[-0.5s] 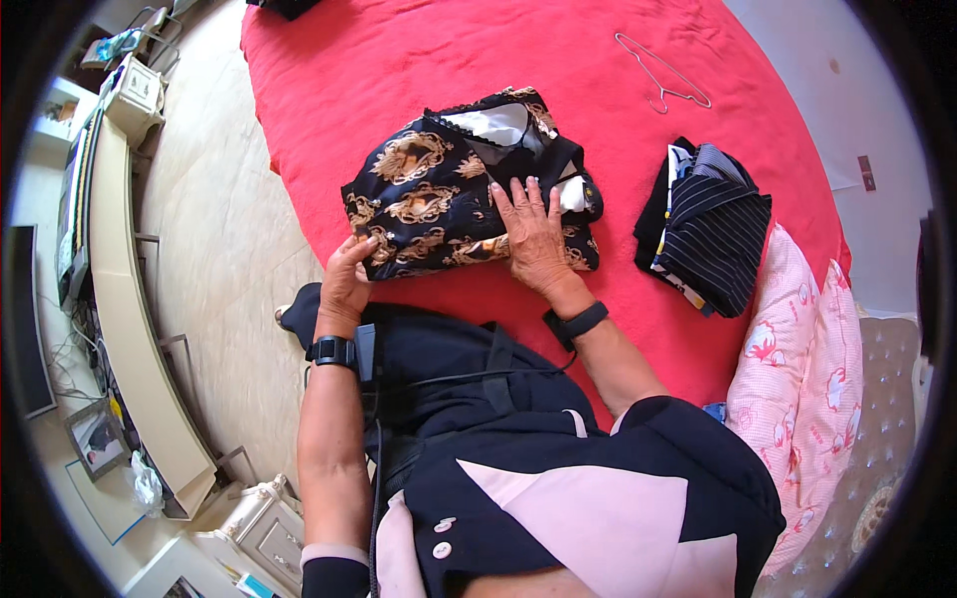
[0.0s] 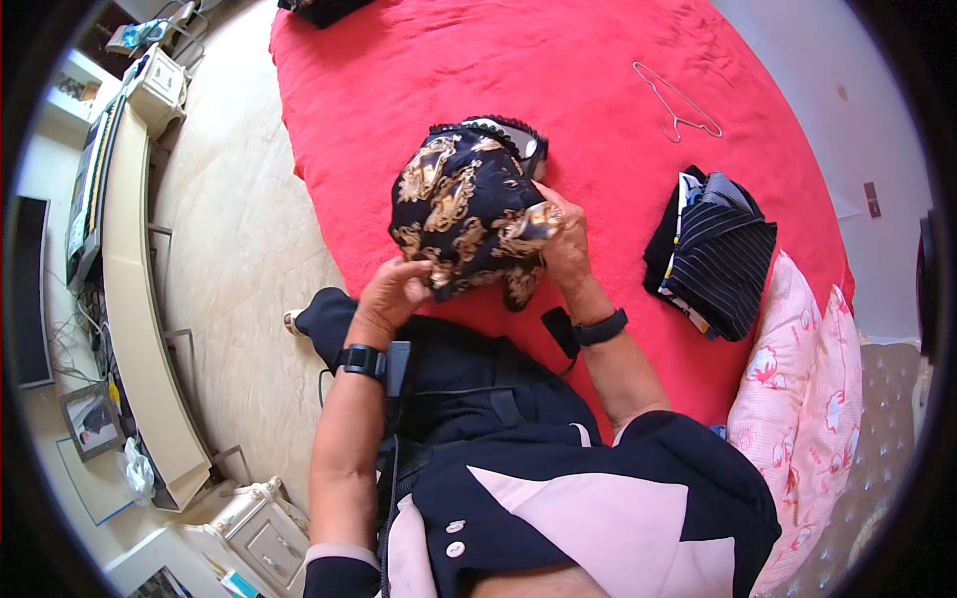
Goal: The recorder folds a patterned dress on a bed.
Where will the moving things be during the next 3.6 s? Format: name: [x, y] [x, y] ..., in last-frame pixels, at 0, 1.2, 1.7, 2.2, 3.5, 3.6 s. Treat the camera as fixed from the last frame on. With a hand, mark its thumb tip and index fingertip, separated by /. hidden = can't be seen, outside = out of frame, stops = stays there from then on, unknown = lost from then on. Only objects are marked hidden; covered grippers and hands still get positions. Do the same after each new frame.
black and gold patterned dress: [470, 209] [541, 193] [788, 216] [741, 232] [737, 223] [741, 224]
left hand: [428, 263]/[439, 242] [392, 260]/[402, 192] [364, 283]/[377, 211] [360, 282]/[367, 227] [405, 278]/[400, 243] [415, 276]/[409, 242]
right hand: [521, 217]/[519, 181] [602, 257]/[577, 210] [787, 270]/[784, 242] [765, 261]/[782, 250] [719, 211]/[740, 201] [725, 215]/[747, 205]

